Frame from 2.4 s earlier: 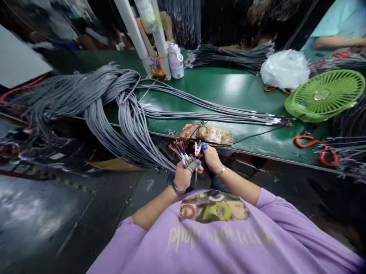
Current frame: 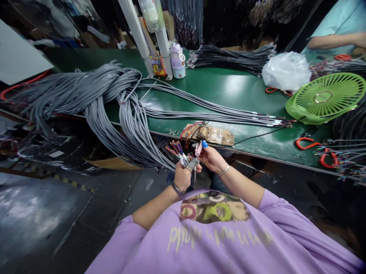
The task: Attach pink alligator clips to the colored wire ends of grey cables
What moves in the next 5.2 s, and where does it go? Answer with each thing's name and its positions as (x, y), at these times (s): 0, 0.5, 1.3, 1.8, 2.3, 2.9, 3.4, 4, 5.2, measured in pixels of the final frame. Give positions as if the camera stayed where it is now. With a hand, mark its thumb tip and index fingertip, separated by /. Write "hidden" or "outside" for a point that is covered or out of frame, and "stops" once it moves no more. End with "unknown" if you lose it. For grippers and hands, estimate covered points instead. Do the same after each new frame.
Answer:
bundle of grey cables with colored wire ends: (182, 158) (184, 157) (181, 158) (183, 157) (181, 162) (184, 164) (183, 159) (184, 159) (171, 165)
left hand: (197, 159)/(198, 164) (198, 160)/(199, 165) (196, 159)/(197, 164) (199, 159)/(198, 164) (197, 162)/(197, 168) (198, 166)/(199, 172) (197, 158)/(198, 164) (197, 161)/(199, 165) (186, 165)/(188, 166)
right hand: (203, 139)/(197, 148) (204, 140)/(197, 148) (202, 141)/(197, 149) (203, 139)/(196, 147) (204, 148)/(198, 155) (197, 161)/(201, 163) (202, 141)/(196, 150) (207, 141)/(199, 152) (193, 171)/(192, 170)

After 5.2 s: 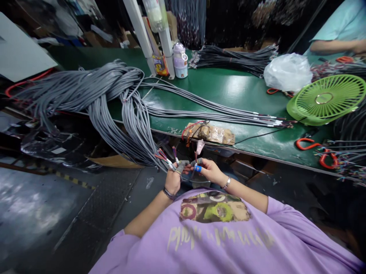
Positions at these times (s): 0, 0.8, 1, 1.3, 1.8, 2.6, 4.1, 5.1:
bundle of grey cables with colored wire ends: (172, 163) (181, 162) (181, 163) (185, 164) (185, 161) (181, 162) (182, 163) (180, 161)
left hand: (186, 163)/(189, 164) (195, 167)/(195, 164) (195, 166)/(194, 167) (199, 169)/(196, 171) (198, 165)/(196, 174) (195, 165)/(195, 171) (195, 164)/(195, 172) (192, 162)/(191, 168)
right hand: (193, 169)/(193, 168) (194, 172)/(194, 172) (198, 163)/(197, 164) (194, 166)/(195, 164) (195, 160)/(198, 161) (192, 160)/(194, 162) (194, 161)/(196, 163) (203, 155)/(201, 160)

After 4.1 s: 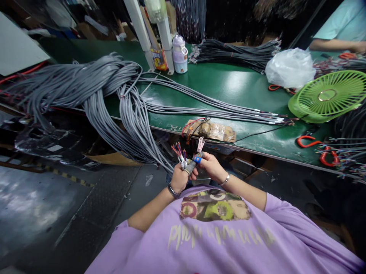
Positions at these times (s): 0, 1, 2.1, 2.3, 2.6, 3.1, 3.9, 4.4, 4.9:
bundle of grey cables with colored wire ends: (182, 161) (180, 159) (188, 160) (190, 162) (190, 162) (185, 159) (183, 154) (186, 153) (184, 158)
right hand: (194, 159)/(196, 160) (204, 152)/(201, 158) (200, 157)/(200, 157) (199, 159)/(202, 159) (200, 160)/(203, 160) (198, 157)/(201, 158) (203, 137)/(197, 147) (203, 134)/(196, 143) (203, 141)/(199, 147)

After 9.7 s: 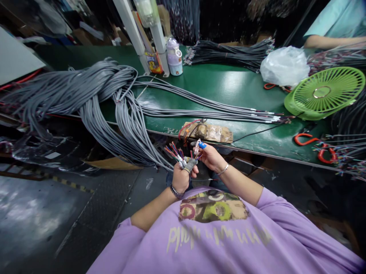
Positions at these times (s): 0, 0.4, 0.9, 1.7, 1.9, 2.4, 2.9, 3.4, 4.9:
right hand: (199, 143)/(196, 148) (198, 141)/(197, 148) (200, 141)/(195, 146) (200, 138)/(195, 146) (200, 138)/(195, 145) (199, 137)/(195, 144) (200, 136)/(196, 143) (205, 137)/(195, 148) (198, 141)/(196, 150)

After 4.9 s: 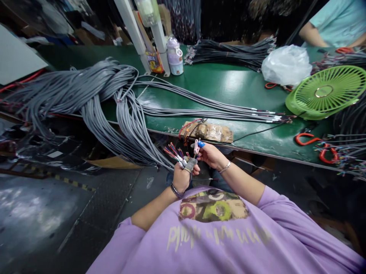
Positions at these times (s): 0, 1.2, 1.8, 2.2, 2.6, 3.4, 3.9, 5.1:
left hand: (195, 159)/(197, 165) (194, 161)/(196, 166) (195, 158)/(196, 165) (194, 157)/(196, 166) (195, 160)/(197, 166) (194, 160)/(195, 164) (199, 164)/(199, 172) (198, 159)/(198, 166)
right hand: (199, 141)/(196, 149) (200, 142)/(196, 147) (201, 137)/(195, 145) (200, 136)/(195, 144) (204, 136)/(195, 145) (201, 145)/(196, 152) (195, 160)/(198, 161) (202, 136)/(194, 144)

